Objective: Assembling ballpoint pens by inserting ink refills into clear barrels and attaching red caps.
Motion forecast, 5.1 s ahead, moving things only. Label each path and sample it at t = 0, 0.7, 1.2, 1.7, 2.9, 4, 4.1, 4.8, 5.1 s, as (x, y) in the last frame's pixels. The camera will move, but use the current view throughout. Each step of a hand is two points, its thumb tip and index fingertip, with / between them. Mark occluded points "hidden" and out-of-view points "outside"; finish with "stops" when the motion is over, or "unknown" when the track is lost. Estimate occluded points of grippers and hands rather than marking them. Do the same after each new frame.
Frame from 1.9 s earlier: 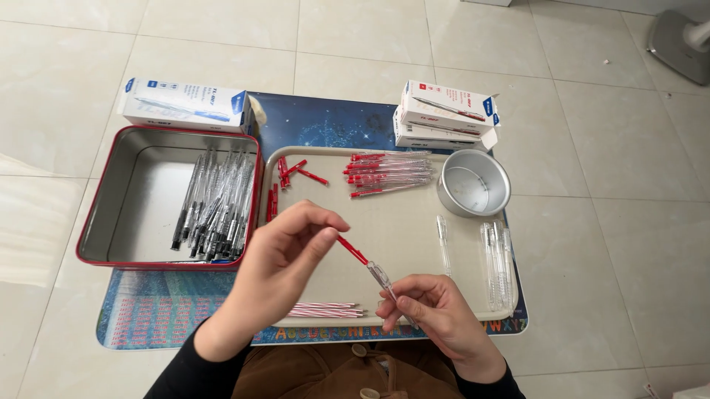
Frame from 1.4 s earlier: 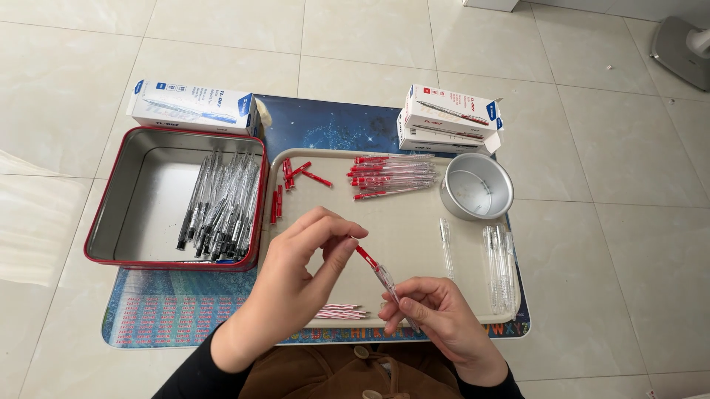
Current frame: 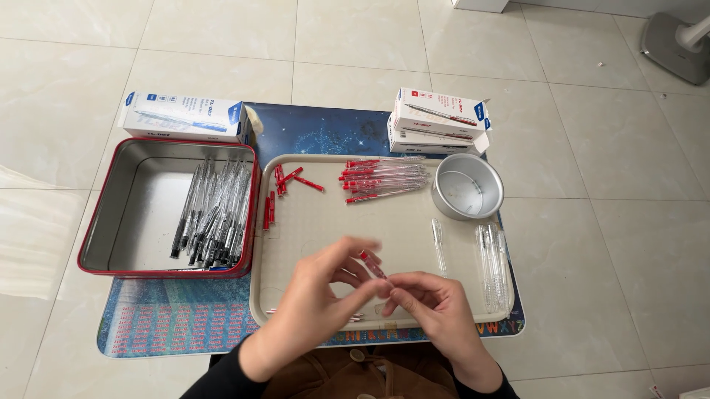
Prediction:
clear pen barrel: (383, 278) (383, 159) (384, 153) stops
red pen cap: (367, 259) hidden hidden (359, 146) stops
clear pen barrel: (439, 246) (439, 246) (439, 246) (439, 246) (392, 270) (437, 266) (432, 267) (418, 267) (398, 280)
red pen cap: (272, 207) (272, 207) (272, 207) (272, 207) (272, 207) (272, 207) (273, 198) (300, 218) (359, 263)
left hand: (387, 286)/(382, 253) (321, 173)/(346, 174) (332, 176)/(349, 178) (306, 308)/(300, 300) (274, 268)/(304, 264) (291, 228)/(285, 220) (270, 242)/(278, 230) (285, 231)/(286, 241) (336, 253)/(348, 257)
right hand: (391, 293)/(381, 283) (515, 260)/(507, 255) (505, 263)/(498, 257) (501, 254)/(500, 249) (397, 275)/(385, 264) (420, 278)/(429, 270) (417, 278)/(426, 268) (413, 284)/(414, 267) (396, 295)/(389, 279)

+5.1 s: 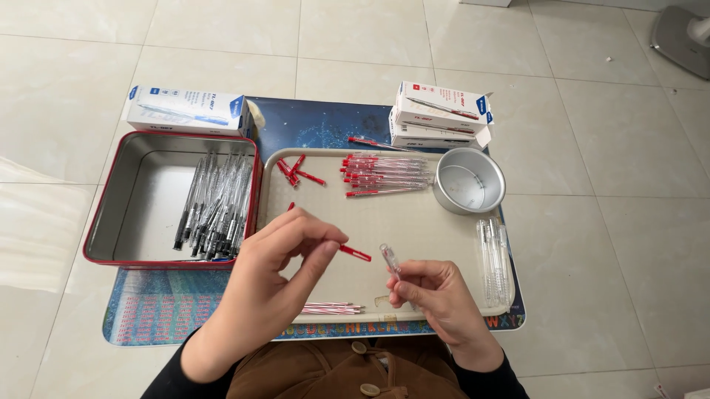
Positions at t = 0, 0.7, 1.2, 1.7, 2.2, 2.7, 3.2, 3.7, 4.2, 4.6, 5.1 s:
clear pen barrel: (396, 273) (388, 284) (385, 280) (390, 275) (388, 284) (410, 275) (399, 164) hidden hidden hidden hidden
red pen cap: (355, 253) (367, 263) (371, 265) (380, 260) (370, 279) (376, 263) hidden hidden hidden hidden hidden
left hand: (332, 242)/(344, 246) (357, 250)/(362, 255) (364, 257)/(352, 260) (370, 257)/(368, 262) (383, 288)/(380, 280) (375, 267)/(366, 265) (342, 164)/(357, 177) (340, 137)/(356, 144) (328, 146)/(350, 145) (333, 163)/(354, 164) (287, 220)/(297, 224)
right hand: (394, 288)/(388, 272) (387, 297)/(382, 288) (384, 293)/(378, 280) (389, 288)/(384, 278) (383, 291)/(376, 276) (400, 281)/(406, 260) (514, 260)/(517, 250) (515, 260)/(513, 253) (513, 259)/(510, 252) (508, 258)/(506, 252) (502, 257)/(501, 252)

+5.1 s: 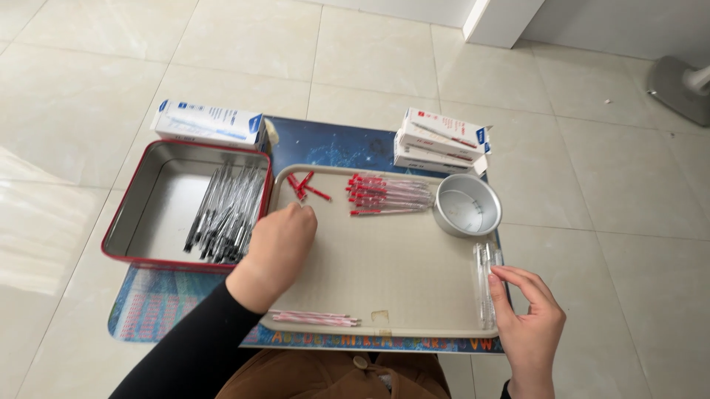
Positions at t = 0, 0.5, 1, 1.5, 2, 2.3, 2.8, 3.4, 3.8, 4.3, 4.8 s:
red-striped ink refill: hidden hidden hidden (328, 285) (394, 339) (393, 340) (393, 339) (391, 335) (379, 325) (375, 320) (317, 276)
clear pen barrel: hidden hidden hidden hidden hidden hidden hidden hidden hidden (461, 285) (390, 290)
left hand: (289, 231)/(299, 235) (295, 269)/(303, 272) (311, 317)/(303, 313) (320, 296)/(324, 284) (392, 350)/(416, 308) (394, 349)/(414, 314) (394, 347)/(414, 315) (391, 342)/(408, 322) (380, 332)/(396, 314) (376, 329)/(390, 311) (313, 278)/(324, 267)
right hand: (493, 277)/(492, 272) (477, 220)/(474, 214) (478, 211)/(471, 207) (464, 202)/(452, 197) (427, 281)/(431, 277) (432, 285)/(436, 283) (429, 284)/(431, 278) (418, 294)/(418, 289) (483, 267)/(481, 266) (450, 283)/(455, 286) (387, 294)/(386, 285)

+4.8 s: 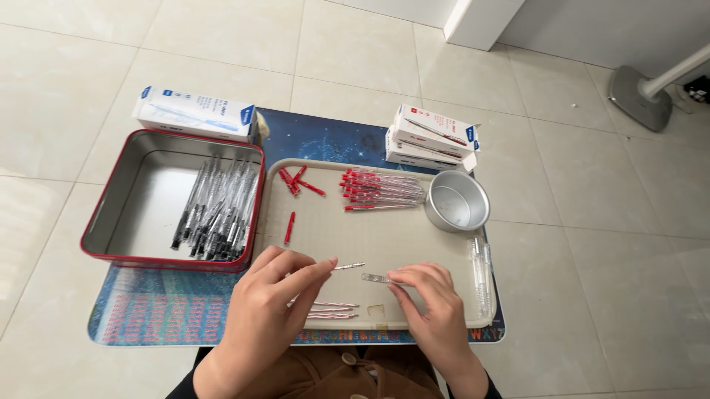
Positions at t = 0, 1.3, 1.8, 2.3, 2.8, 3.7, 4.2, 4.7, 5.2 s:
red-striped ink refill: (326, 270) (408, 265) (389, 268) (398, 259) (379, 280) (323, 274) (318, 285) (318, 266) (314, 268)
clear pen barrel: (394, 283) (416, 276) (398, 276) (402, 274) (386, 285) (420, 286) (410, 293) (413, 287) (419, 284)
red pen cap: (290, 227) (294, 220) (332, 244) (335, 257) (346, 286) (298, 289) (291, 300) (290, 287) (282, 289)
left hand: (321, 272)/(334, 261) (293, 239)/(285, 243) (322, 249)/(323, 246) (332, 230)/(327, 248) (353, 264)/(346, 275) (296, 270)/(291, 281) (291, 279)/(286, 288) (285, 266)/(281, 280) (281, 267)/(279, 280)
right hand: (390, 287)/(390, 278) (410, 277)/(416, 266) (396, 282)/(397, 272) (403, 278)/(400, 265) (383, 289)/(379, 280) (418, 288)/(411, 281) (418, 293)/(401, 291) (393, 294)/(390, 281) (501, 275)/(504, 280)

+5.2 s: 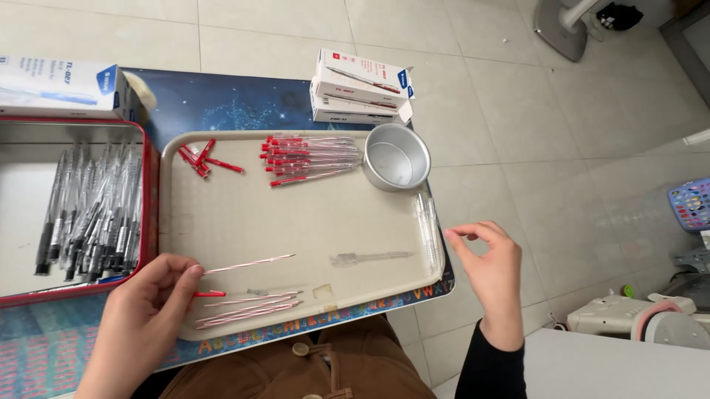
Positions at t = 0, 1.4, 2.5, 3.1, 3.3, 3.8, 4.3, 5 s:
red-striped ink refill: (242, 265) (167, 304) (198, 296) (225, 300) (241, 299) (241, 291) (252, 282) (266, 288)
red pen cap: (207, 295) (127, 341) (162, 328) (202, 327) (200, 331) (196, 319) (211, 310) (226, 309)
clear pen barrel: hidden (277, 274) (281, 260) (280, 275) (340, 263) (348, 268) (340, 285) (328, 291)
left hand: (198, 273)/(199, 288) (112, 321)/(108, 336) (149, 307)/(149, 318) (195, 301)/(191, 318) (195, 298)/(200, 317) (191, 284)/(197, 306) (202, 280)/(203, 299) (223, 282)/(217, 295)
right hand: (447, 233)/(450, 237) (266, 284)/(299, 284) (286, 275)/(290, 277) (274, 288)/(281, 288) (341, 278)/(316, 245) (350, 263)/(329, 265) (346, 288)/(325, 282) (330, 288)/(309, 288)

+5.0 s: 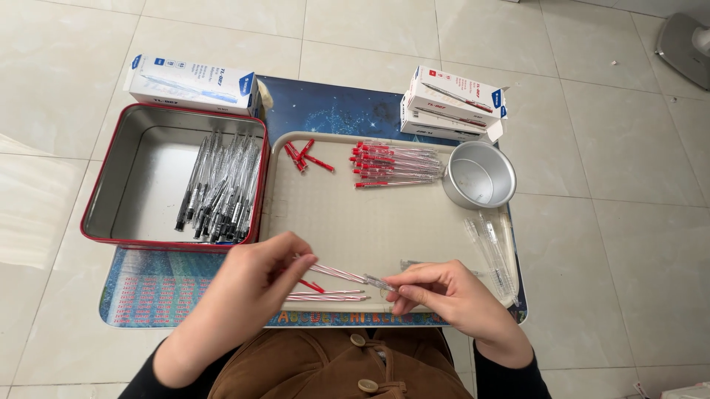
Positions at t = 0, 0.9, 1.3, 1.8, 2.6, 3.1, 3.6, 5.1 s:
clear pen barrel: (433, 266) (433, 266) (433, 266) (433, 266) (433, 266) (433, 266) (433, 266) (413, 267)
red pen cap: (312, 286) (351, 267) (375, 252) (369, 263) (386, 133) (382, 139) hidden hidden
clear pen barrel: (397, 292) (390, 295) (394, 280) (388, 277) (406, 140) (407, 146) hidden hidden
red-striped ink refill: (327, 272) (327, 272) (327, 272) (327, 272) (327, 272) (327, 272) (327, 272) (359, 256)
left hand: (312, 262)/(305, 272) (369, 258)/(350, 265) (361, 253)/(365, 241) (379, 273)/(370, 254) (378, 123)/(373, 133) (367, 138)/(381, 137) (391, 201)/(387, 204) (316, 258)/(333, 252)
right hand: (400, 289)/(379, 284) (390, 292)/(374, 294) (395, 273)/(374, 268) (386, 278)/(372, 275) (516, 253)/(514, 241) (490, 252)/(483, 239) (504, 256)/(503, 245) (421, 271)/(411, 266)

